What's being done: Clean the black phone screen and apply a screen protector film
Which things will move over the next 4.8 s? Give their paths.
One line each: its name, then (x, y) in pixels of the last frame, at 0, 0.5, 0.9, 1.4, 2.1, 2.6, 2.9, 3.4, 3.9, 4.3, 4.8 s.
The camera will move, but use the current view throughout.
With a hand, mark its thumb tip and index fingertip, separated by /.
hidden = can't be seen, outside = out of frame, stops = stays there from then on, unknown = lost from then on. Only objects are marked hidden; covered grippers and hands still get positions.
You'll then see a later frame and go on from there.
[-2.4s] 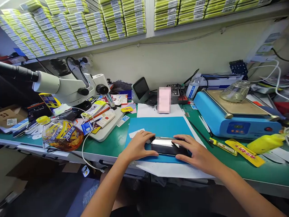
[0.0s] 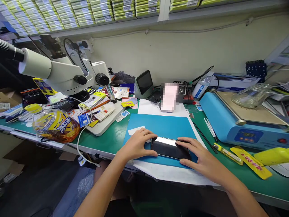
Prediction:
white cleaning wipe: (135, 131) (143, 134) (151, 140) (159, 142) (174, 147) (183, 148) (164, 144) (179, 149) (187, 149) (168, 147) (184, 146)
left hand: (158, 156)/(160, 138) (141, 134)/(142, 132) (148, 140)/(149, 143) (161, 148)/(159, 148) (176, 158)/(176, 155) (192, 164)/(187, 156) (167, 156)/(168, 148) (184, 167)/(183, 158) (196, 164)/(192, 155) (171, 161)/(172, 153) (199, 167)/(190, 152)
right hand: (180, 158)/(174, 141) (199, 153)/(180, 134) (201, 153)/(180, 134) (199, 156)/(179, 136) (197, 155)/(179, 136) (199, 154)/(178, 136) (198, 154)/(179, 136) (200, 154)/(179, 136) (199, 153)/(178, 136) (199, 154)/(178, 136) (202, 153)/(179, 136)

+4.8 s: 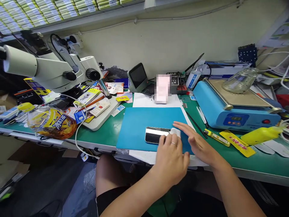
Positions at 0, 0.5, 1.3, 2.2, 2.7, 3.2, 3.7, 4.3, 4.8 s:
white cleaning wipe: (175, 133) (153, 136) (176, 133) (159, 130) (160, 137) (175, 135) (155, 129) (159, 135) (169, 135)
left hand: (189, 151)/(182, 139) (157, 151)/(159, 140) (187, 149)/(183, 136) (169, 145)/(165, 132) (170, 155)/(166, 142) (189, 153)/(183, 142) (165, 143)/(161, 133) (166, 150)/(164, 138) (180, 152)/(174, 137)

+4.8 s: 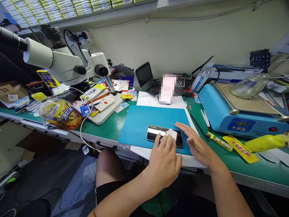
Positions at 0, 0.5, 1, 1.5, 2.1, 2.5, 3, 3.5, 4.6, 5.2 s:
white cleaning wipe: (172, 134) (161, 125) (180, 134) (169, 127) (178, 131) (182, 135) (180, 140) (176, 137) (156, 123) (162, 133)
left hand: (182, 152)/(176, 137) (167, 141)/(163, 127) (185, 151)/(183, 136) (177, 145)/(172, 129) (183, 147)/(180, 133) (187, 153)/(185, 137) (187, 165)/(184, 144) (193, 164)/(185, 141) (151, 119)/(153, 120) (167, 143)/(165, 138)
right hand: (188, 139)/(173, 124) (185, 137)/(174, 124) (184, 139)/(176, 123) (180, 142)/(179, 120) (191, 143)/(179, 121) (191, 143)/(179, 122) (191, 142)/(178, 122) (180, 134)/(177, 134) (181, 137)/(176, 128) (182, 138)/(175, 128)

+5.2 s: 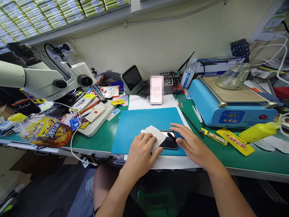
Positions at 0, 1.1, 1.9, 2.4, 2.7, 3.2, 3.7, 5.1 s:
white cleaning wipe: (154, 136) (152, 141) (153, 136) (153, 140) (158, 133) (166, 143) (163, 140) (165, 137)
left hand: (160, 146)/(158, 141) (160, 152)/(158, 140) (162, 147)/(160, 134) (162, 153)/(160, 139) (173, 147)/(168, 133) (177, 160)/(175, 145) (173, 154)/(173, 143) (184, 156)/(177, 143)
right hand: (174, 139)/(167, 128) (172, 140)/(166, 129) (172, 140)/(165, 129) (172, 141)/(166, 130) (184, 143)/(167, 127) (185, 143)/(167, 127) (187, 141)/(169, 125) (188, 142)/(168, 126)

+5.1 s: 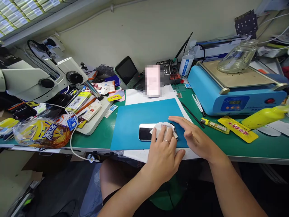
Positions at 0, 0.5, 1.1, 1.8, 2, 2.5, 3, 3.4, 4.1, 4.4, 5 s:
white cleaning wipe: (165, 130) (148, 130) (137, 138) (168, 131) (166, 126) (139, 129) (159, 136) (163, 124) (141, 134) (167, 129) (139, 128)
left hand: (185, 148)/(177, 135) (164, 146)/(158, 133) (154, 157)/(148, 138) (202, 156)/(181, 130) (199, 149)/(174, 123) (156, 148)/(146, 128) (195, 179)/(169, 138) (192, 147)/(171, 122) (161, 155)/(149, 134) (201, 158)/(179, 129) (152, 144)/(145, 128)

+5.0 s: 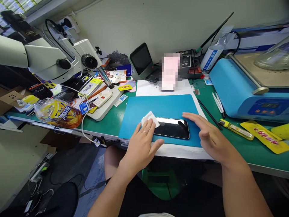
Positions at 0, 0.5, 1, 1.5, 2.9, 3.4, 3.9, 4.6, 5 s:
white cleaning wipe: (150, 121) (177, 128) (156, 119) (131, 114) stops
clear screen protector film: (169, 128) (169, 128) (169, 128) (169, 128) (169, 128) (168, 126) (168, 125) (168, 125) (163, 125)
left hand: (162, 138)/(156, 122) (219, 173)/(189, 132) (173, 133)/(166, 120) (132, 117)/(139, 115) (156, 133)/(154, 109) (156, 134)/(152, 107) (156, 135)/(151, 107) (154, 134)/(153, 109) (154, 133)/(152, 111)
right hand: (201, 131)/(181, 115) (206, 132)/(181, 114) (204, 128)/(182, 114) (158, 126)/(159, 112) (141, 132)/(147, 118) (143, 132)/(148, 118) (142, 132)/(146, 116) (142, 134)/(147, 116) (151, 137)/(150, 113)

